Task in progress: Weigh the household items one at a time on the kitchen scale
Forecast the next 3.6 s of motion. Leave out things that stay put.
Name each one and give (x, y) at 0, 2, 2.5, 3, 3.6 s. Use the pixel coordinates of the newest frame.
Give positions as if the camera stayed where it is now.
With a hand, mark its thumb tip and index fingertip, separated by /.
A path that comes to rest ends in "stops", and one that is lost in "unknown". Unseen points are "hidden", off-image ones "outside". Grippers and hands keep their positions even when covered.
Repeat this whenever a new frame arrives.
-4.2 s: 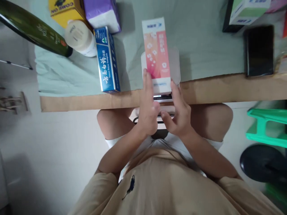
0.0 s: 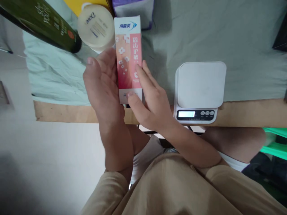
pink and white toothpaste box: (129, 60) (126, 49) stops
green and white toothpaste box: hidden hidden hidden (245, 55) (227, 82)

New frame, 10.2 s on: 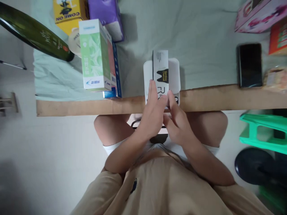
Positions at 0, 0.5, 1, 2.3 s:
left hand: (162, 93)/(154, 78) (161, 100)/(155, 83) (155, 63)/(152, 82) (165, 87)/(156, 74)
right hand: (160, 113)/(167, 87) (163, 116)/(173, 90) (185, 65)/(176, 73) (166, 81)/(176, 95)

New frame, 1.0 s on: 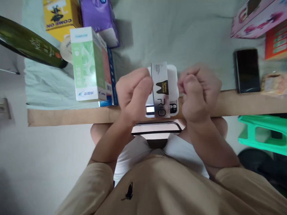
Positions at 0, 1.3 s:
left hand: (153, 80)/(150, 95) (164, 98)/(154, 83)
right hand: (185, 79)/(176, 85) (164, 91)/(175, 104)

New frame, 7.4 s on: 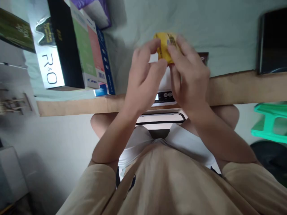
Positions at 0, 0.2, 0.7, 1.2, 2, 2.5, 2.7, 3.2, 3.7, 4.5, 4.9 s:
yellow soap packet: (167, 48) (158, 62) (153, 70) (154, 66) (154, 66) (154, 68) (154, 69) (150, 60) (108, 43) (111, 41) (111, 41)
brown cocoa snack packet: (203, 59) (203, 59) (203, 59) (203, 59) (203, 59) (203, 59) (203, 59) (203, 59) (203, 59) (203, 59) (198, 63)
right hand: (173, 62)/(163, 45) (159, 81)/(151, 65) (180, 35)/(186, 45) (169, 49)/(172, 58) (189, 46)/(199, 63) (152, 85)/(147, 62) (154, 87)/(146, 61) (148, 73)/(136, 41) (118, 53)/(105, 31) (196, 57)/(208, 38) (192, 73)/(202, 52)

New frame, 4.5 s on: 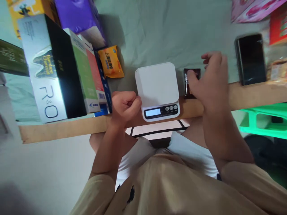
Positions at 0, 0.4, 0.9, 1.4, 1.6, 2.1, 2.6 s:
brown cocoa snack packet: (191, 82) (194, 80) (156, 87) (156, 87) (156, 87) (156, 87) (155, 85)
left hand: (138, 98)/(123, 108) (137, 96)/(122, 105) (138, 97)/(124, 107) (140, 104)/(124, 112) (144, 106)/(128, 111) (146, 104)/(128, 110) (142, 104)/(126, 112)
right hand: (192, 73)/(200, 58) (189, 87)/(195, 68) (151, 89)/(158, 82) (184, 78)/(197, 90) (170, 86)/(189, 93) (168, 84)/(181, 91) (153, 92)/(162, 80)

